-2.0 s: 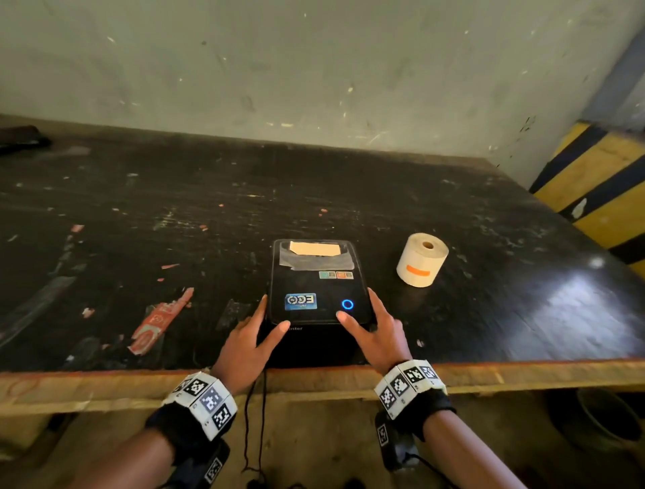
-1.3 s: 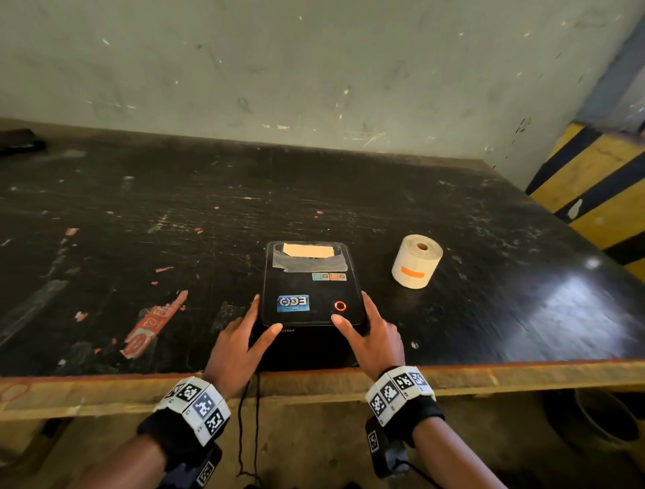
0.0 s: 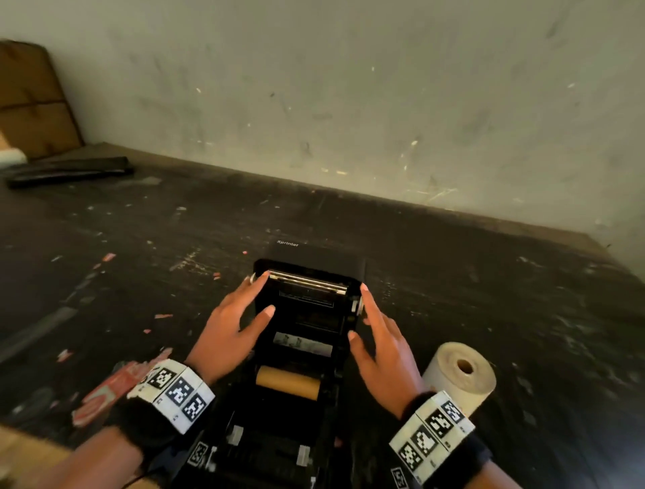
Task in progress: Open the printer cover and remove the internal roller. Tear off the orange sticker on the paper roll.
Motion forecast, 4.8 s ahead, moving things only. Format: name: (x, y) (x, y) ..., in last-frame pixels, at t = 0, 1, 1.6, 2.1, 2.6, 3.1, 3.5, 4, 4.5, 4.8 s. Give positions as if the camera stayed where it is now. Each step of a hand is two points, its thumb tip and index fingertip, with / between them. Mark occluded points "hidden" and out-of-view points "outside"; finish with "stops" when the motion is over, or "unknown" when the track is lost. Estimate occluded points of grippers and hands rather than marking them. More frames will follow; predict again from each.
brown cardboard core tube: (288, 382) (285, 367) (360, 393) (488, 452) (485, 473) (444, 472) (412, 435) (430, 464) stops
black roller spindle with flange: (324, 389) (321, 375) (402, 401) (524, 465) (519, 482) (477, 473) (456, 476) outside stops
black detachable roller end flange: hidden (251, 359) (329, 366) (445, 413) (398, 429) hidden hidden hidden hidden hidden
white paper roll: (459, 380) (459, 380) (459, 380) (459, 380) (459, 380) (459, 380) (459, 380) (459, 380) (452, 381) (489, 378)
orange sticker: (446, 402) (446, 402) (446, 402) (446, 402) (446, 402) (446, 402) (446, 402) (446, 402) (449, 404) (481, 386)
left hand: (274, 308)/(271, 269) (249, 381)/(259, 336) (330, 381)/(339, 337) (445, 421)/(443, 381) (400, 437)/(392, 419) (448, 475)/(452, 449) (413, 444)/(414, 421) (436, 437)/(430, 397) (444, 424)/(428, 379) (471, 408)/(471, 361)
right hand: (348, 335)/(366, 283) (318, 407)/(327, 345) (386, 431)/(385, 385) outside/(507, 449) outside/(505, 457) (499, 485)/(480, 449) outside/(489, 473) (492, 438)/(480, 406) (476, 407)/(462, 368) (514, 407)/(513, 350)

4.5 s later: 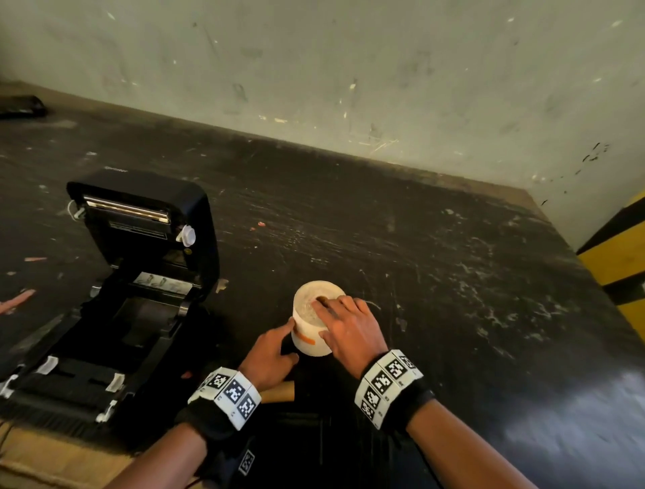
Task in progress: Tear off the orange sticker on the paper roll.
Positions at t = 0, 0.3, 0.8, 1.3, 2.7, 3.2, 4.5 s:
white paper roll: (315, 318) (347, 313) (368, 331) (326, 334) (318, 338) stops
orange sticker: (304, 338) (332, 320) (365, 329) (325, 333) (322, 342) stops
left hand: (296, 356)/(293, 316) (322, 341)/(331, 297) (351, 332)/(373, 306) (315, 343)/(326, 308) (311, 350)/(319, 314) (310, 352)/(318, 316) (304, 363)/(313, 326)
right hand: (323, 339)/(315, 303) (357, 337)/(357, 282) (382, 361)/(389, 315) (337, 343)/(342, 305) (321, 341)/(325, 315) (320, 346)/(322, 327) (319, 347)/(324, 322)

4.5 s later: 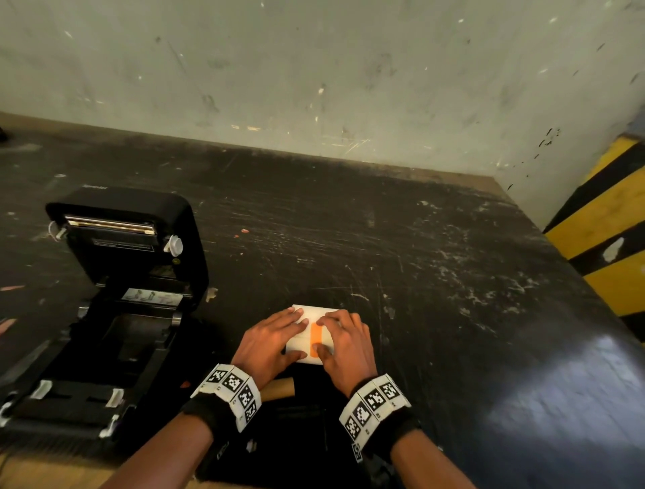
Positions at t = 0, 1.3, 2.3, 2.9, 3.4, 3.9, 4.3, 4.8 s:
right hand: (314, 341)/(316, 316) (315, 343)/(317, 318) (315, 346)/(311, 340) (317, 344)/(313, 327) (317, 344)/(316, 320) (316, 343)/(315, 321) (319, 346)/(317, 313) (321, 342)/(315, 321)

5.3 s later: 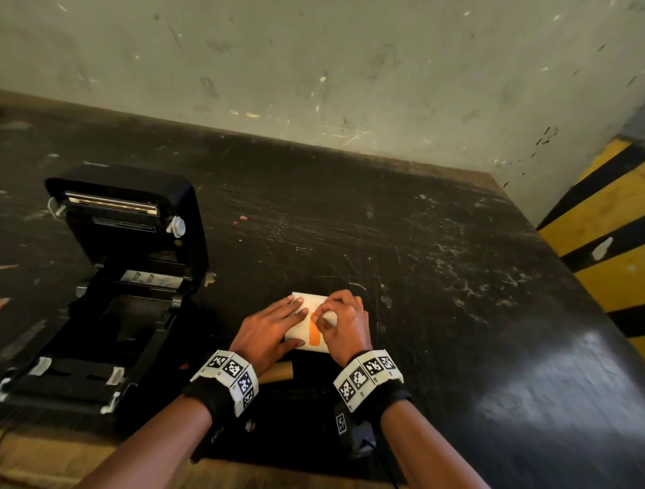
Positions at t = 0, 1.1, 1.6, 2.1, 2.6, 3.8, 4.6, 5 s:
right hand: (315, 318)/(314, 314) (319, 315)/(320, 306) (321, 314)/(317, 311) (321, 318)/(320, 302) (320, 312)/(319, 309) stops

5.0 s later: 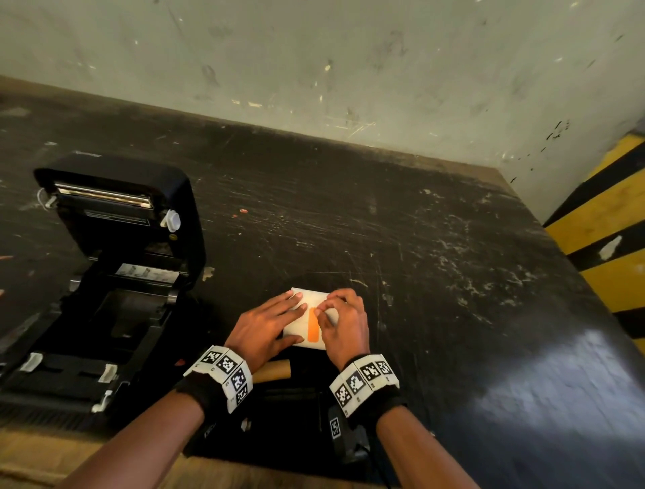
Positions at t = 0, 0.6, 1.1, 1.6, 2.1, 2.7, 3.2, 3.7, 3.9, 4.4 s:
right hand: (318, 312)/(317, 310) (319, 318)/(318, 308) (320, 310)/(318, 308) (321, 311)/(321, 301) (317, 332)/(320, 321) (319, 318)/(316, 308) (319, 309)/(316, 306) (316, 313)/(321, 309) (317, 308)/(319, 306) (321, 308)/(319, 306)

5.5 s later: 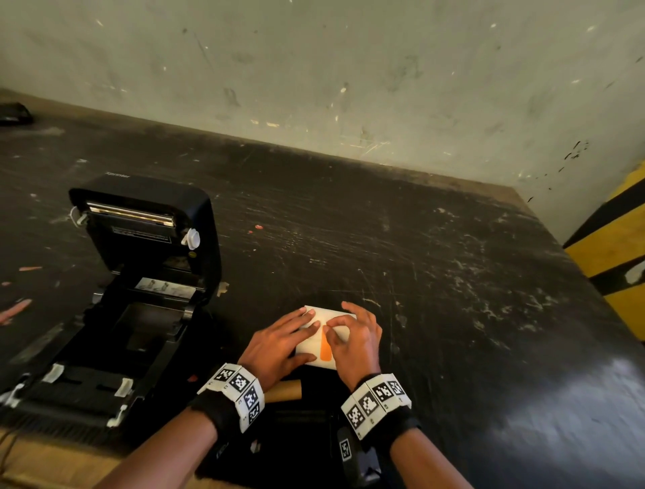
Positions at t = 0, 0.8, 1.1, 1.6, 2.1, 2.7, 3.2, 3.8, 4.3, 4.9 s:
orange sticker: (326, 344) (326, 344) (326, 344) (326, 344) (326, 344) (327, 349) (328, 348) (328, 344) (331, 348) (409, 402)
left hand: (310, 361)/(318, 325) (311, 359)/(318, 322) (313, 355)/(319, 320) (312, 356)/(318, 320) (312, 355)/(319, 319) (313, 350)/(321, 314) (318, 346)/(322, 314) (317, 334)/(320, 316) stops
right hand: (327, 329)/(326, 323) (325, 333)/(329, 321) (327, 331)/(324, 327) (324, 334)/(327, 321) (323, 333)/(323, 328) (327, 351)/(325, 348) (329, 346)/(328, 342) (337, 339)/(335, 336) (344, 345)/(341, 345) (404, 398)/(405, 392)

